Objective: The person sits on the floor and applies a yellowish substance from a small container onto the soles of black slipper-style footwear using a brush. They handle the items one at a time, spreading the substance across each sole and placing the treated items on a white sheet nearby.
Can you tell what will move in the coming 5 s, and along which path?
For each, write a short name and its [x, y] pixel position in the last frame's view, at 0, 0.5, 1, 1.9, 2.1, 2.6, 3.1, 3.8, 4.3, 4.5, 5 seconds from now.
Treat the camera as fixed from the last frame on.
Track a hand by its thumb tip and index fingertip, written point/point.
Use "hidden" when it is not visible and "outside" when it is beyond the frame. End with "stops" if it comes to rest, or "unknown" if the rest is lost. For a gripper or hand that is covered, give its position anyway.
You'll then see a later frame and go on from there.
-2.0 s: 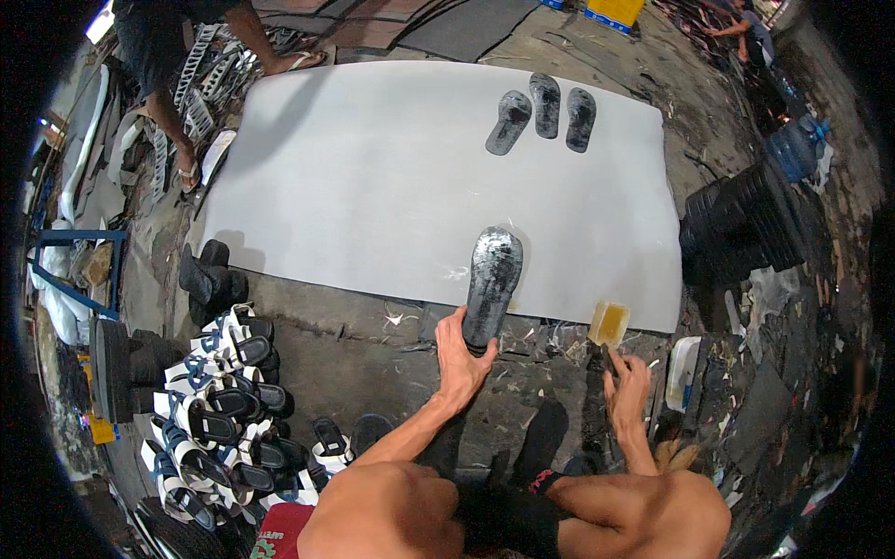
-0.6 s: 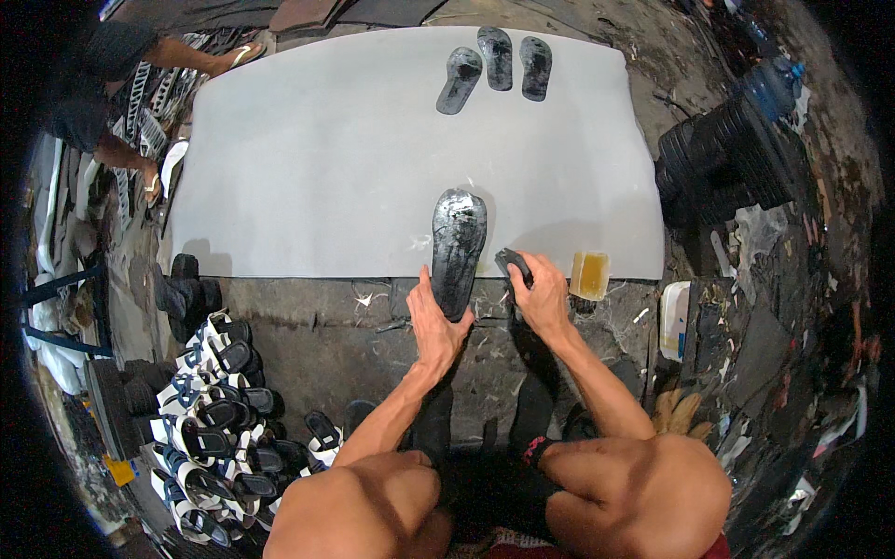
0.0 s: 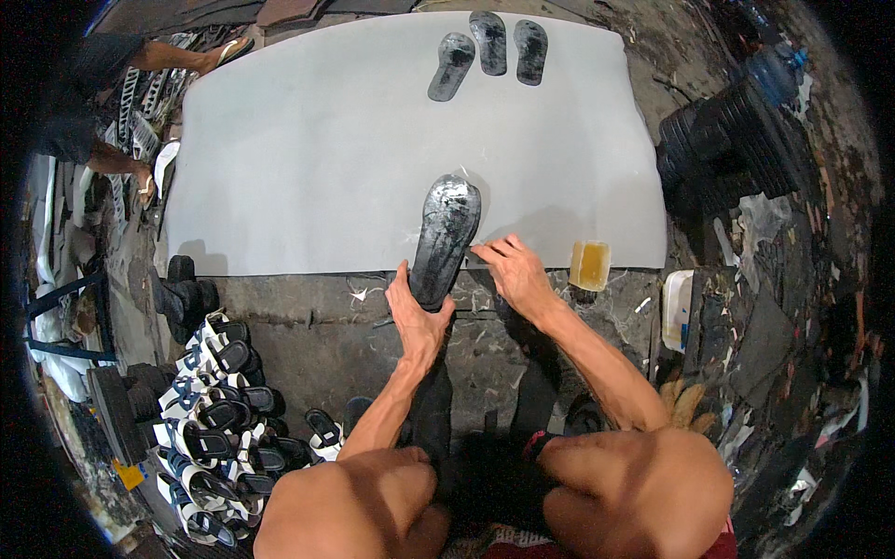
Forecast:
black glue brush: [478, 250] [538, 243] [628, 249] [601, 285] [607, 286] [625, 275] [592, 264] [545, 222] [466, 210] [444, 189] [465, 239]
black slipper sole: [445, 240] [448, 234] [446, 238] [445, 163] [506, 76] [572, 39] stops
black slipper sole: hidden hidden hidden [433, 245] [433, 245] [433, 245] [439, 244] [446, 242] [450, 248] [453, 250] [457, 245]
left hand: [446, 297]/[403, 259] [447, 295]/[408, 261] [446, 296]/[411, 270] [473, 125]/[428, 112] [555, 36]/[506, 31] [548, 136]/[515, 116] [446, 311]/[404, 277] [445, 303]/[412, 275] [454, 308]/[419, 279] stops
right hand: [486, 261]/[478, 245] [537, 244]/[534, 234] [633, 246]/[624, 237] [600, 291]/[607, 273] [605, 292]/[612, 275] [626, 279]/[631, 268] [590, 269]/[600, 256] [555, 219]/[548, 211] [468, 197]/[474, 184] [450, 188]/[443, 178] [483, 242]/[464, 231]

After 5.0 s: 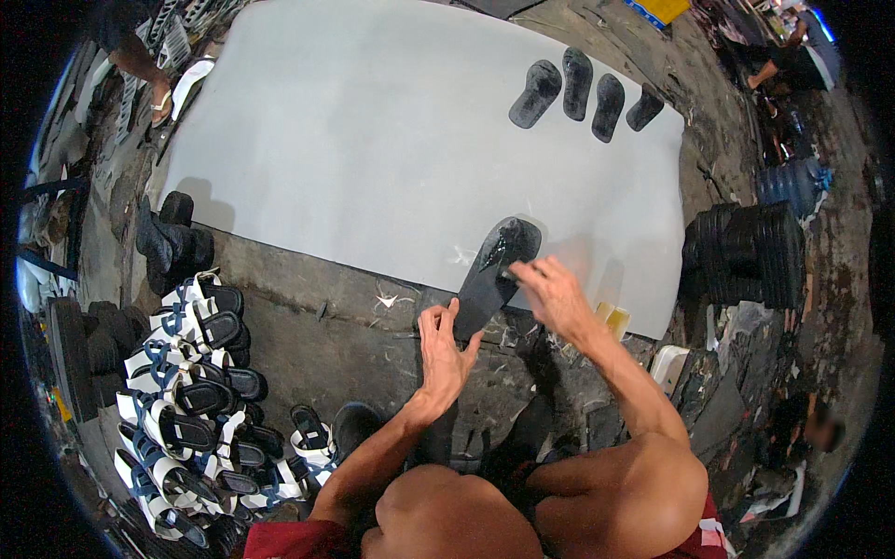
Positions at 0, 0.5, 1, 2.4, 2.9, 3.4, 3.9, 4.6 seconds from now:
black glue brush: [512, 274] [506, 293] [472, 325] [599, 275] [552, 287] [542, 258] [502, 227] [525, 232]
black slipper sole: [495, 274] [497, 273] [497, 262] [498, 256] [520, 81] [501, 58] stops
left hand: [478, 336]/[455, 298] [477, 335]/[456, 295] [447, 324]/[461, 288] [489, 311]/[455, 269] [512, 67]/[487, 83] [468, 182]/[451, 159] [469, 343]/[450, 299] [474, 332]/[461, 288]
right hand: [527, 282]/[514, 266] [518, 308]/[512, 283] [485, 341]/[476, 320] [608, 272]/[601, 255] [556, 284]/[552, 271] [546, 252]/[546, 245] [514, 231]/[507, 217] [535, 245]/[528, 226]

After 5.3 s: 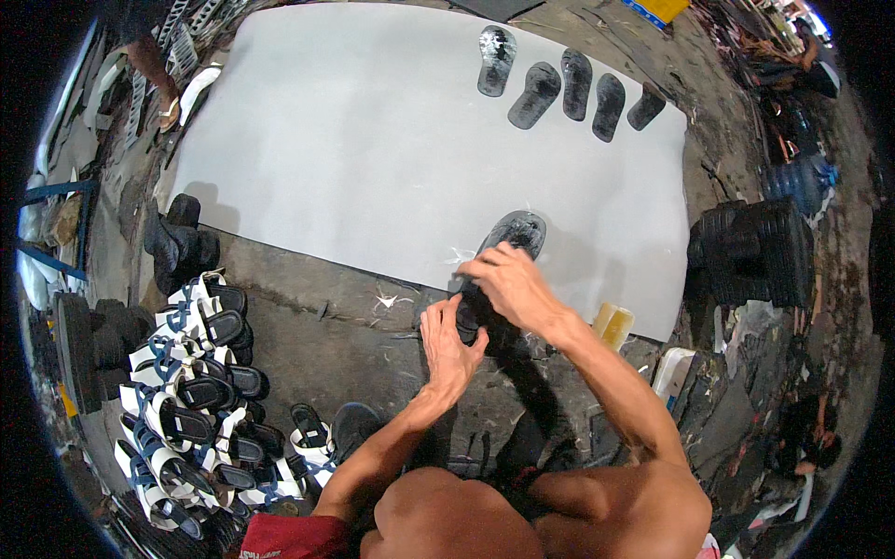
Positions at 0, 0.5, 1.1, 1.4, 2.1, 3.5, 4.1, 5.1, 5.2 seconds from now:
black glue brush: [463, 277] [459, 325] [586, 300] [563, 294] [545, 243] [507, 281] [511, 267] [578, 282] [588, 285]
black slipper sole: [499, 266] [498, 267] [501, 255] [480, 57] [450, 35] stops
black slipper sole: hidden hidden [471, 314] [471, 314] [494, 275] [491, 282] [487, 278] [496, 274] [495, 276]
left hand: [479, 330]/[459, 295] [421, 314]/[412, 287] [463, 278]/[446, 268] [442, 50]/[432, 67] [479, 339]/[456, 300] [477, 336]/[455, 303] [467, 335]/[456, 299] [483, 330]/[458, 291] [482, 327]/[456, 291]
right hand: [481, 283]/[467, 270] [478, 336]/[472, 312] [590, 298]/[588, 285] [567, 291]/[563, 277] [548, 238]/[553, 232] [523, 283]/[518, 267] [512, 272]/[514, 256] [582, 276]/[577, 268] [591, 282]/[584, 277]

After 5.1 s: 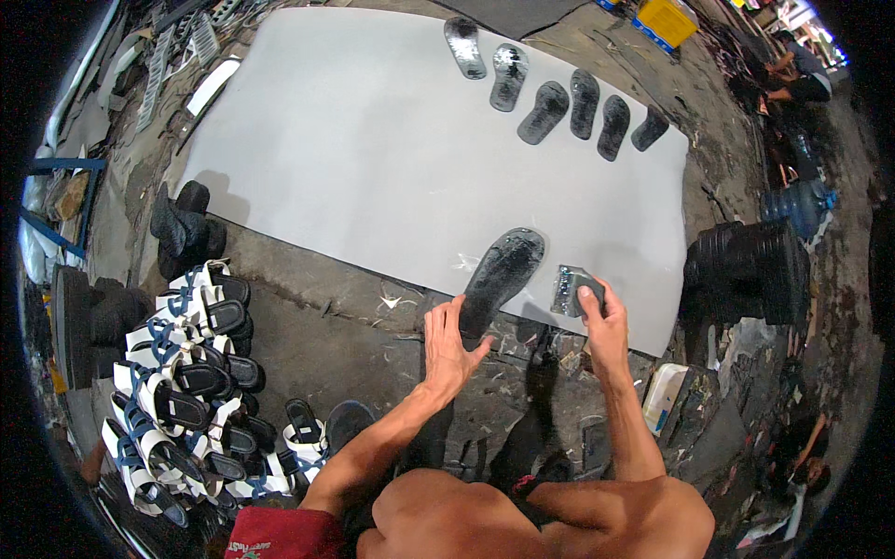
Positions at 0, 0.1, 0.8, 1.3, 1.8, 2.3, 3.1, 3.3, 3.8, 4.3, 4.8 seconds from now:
black glue brush: [578, 292] [587, 297] [501, 244] [532, 261] [524, 262] [454, 311] [583, 310] [569, 310] [535, 274] [506, 277] [482, 300]
black slipper sole: [499, 281] [498, 283] [485, 296] [491, 291] [492, 288] [491, 283] [485, 233] [445, 123] [390, 46] stops
left hand: [483, 336]/[461, 297] [482, 333]/[459, 296] [473, 351]/[452, 312] [474, 350]/[453, 310] [478, 344]/[456, 303] [447, 345]/[412, 306] [443, 237]/[407, 225] [436, 74]/[400, 94] [425, 140]/[390, 133] [477, 347]/[453, 309] [484, 335]/[462, 299]
right hand: [581, 286]/[577, 280] [590, 294]/[583, 289] [512, 254]/[503, 241] [529, 265]/[526, 247] [527, 273]/[528, 253] [467, 318]/[463, 298] [592, 303]/[583, 297] [575, 303]/[564, 298] [541, 267]/[533, 265] [517, 300]/[509, 269] [502, 322]/[486, 295]

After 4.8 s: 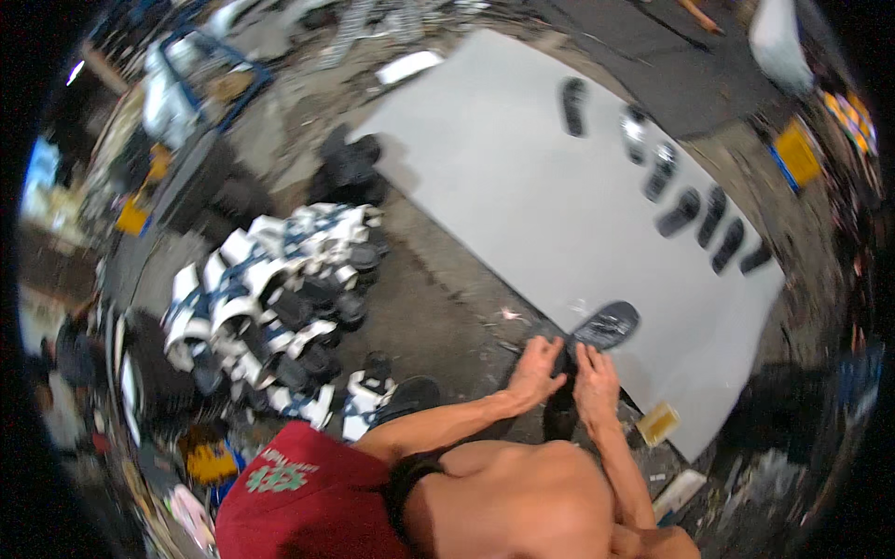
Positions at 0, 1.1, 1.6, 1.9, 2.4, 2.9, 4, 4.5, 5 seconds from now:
black glue brush: [576, 347] [700, 400] [687, 434] [662, 429] [659, 445] [652, 432] [615, 311] [598, 317] [625, 314]
left hand: [563, 378]/[560, 340] [563, 370]/[560, 338] [545, 368]/[545, 331] [545, 367]/[545, 328] [549, 368]/[551, 331] [552, 370]/[551, 331] [554, 378]/[552, 342] [555, 379]/[551, 342] [558, 371]/[560, 333]
right hand: [584, 372]/[582, 344] [712, 411]/[711, 401] [687, 434]/[694, 432] [661, 428]/[665, 428] [662, 447]/[657, 448] [664, 437]/[654, 433] [622, 322]/[618, 307] [602, 328]/[601, 311] [627, 320]/[632, 306]

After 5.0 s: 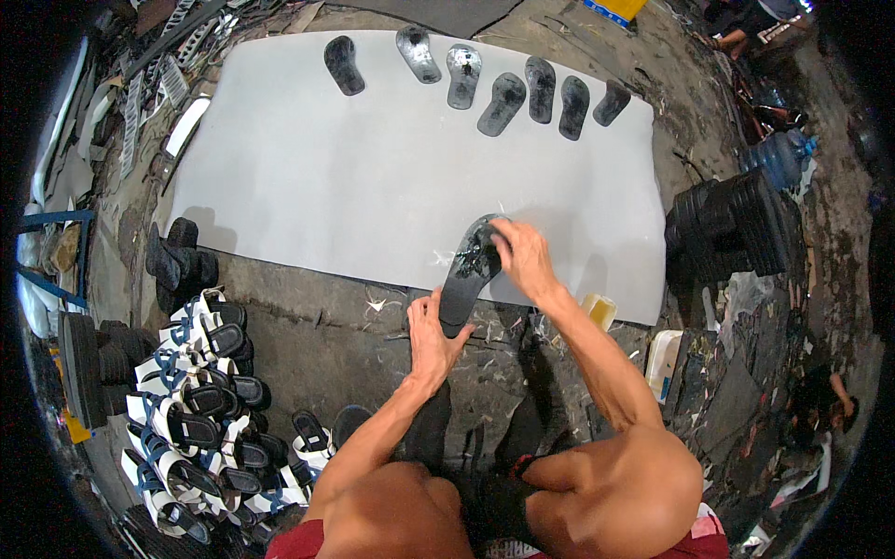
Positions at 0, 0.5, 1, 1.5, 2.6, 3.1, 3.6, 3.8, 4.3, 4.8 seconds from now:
black glue brush: [492, 235] [480, 245] [493, 222] [456, 313] [494, 258] [492, 252] [495, 258] [483, 262] [486, 241] [457, 284]
black slipper sole: [470, 273] [464, 277] [471, 264] [473, 267] [386, 221] [407, 207] [386, 34] [378, 57] stops
left hand: [461, 324]/[438, 289] [458, 326]/[437, 295] [463, 313]/[444, 280] [395, 308]/[390, 286] [381, 269]/[356, 244] [386, 233]/[376, 235] [374, 51]/[362, 69] [380, 80]/[349, 87] [466, 342]/[432, 309] [459, 339]/[432, 311]
right hand: [497, 239]/[496, 223] [484, 249]/[483, 235] [497, 230]/[491, 217] [467, 320]/[462, 302] [496, 255]/[501, 241] [493, 253]/[495, 239] [493, 260]/[497, 247] [483, 262]/[487, 249] [489, 244]/[486, 227] [479, 291]/[455, 286]

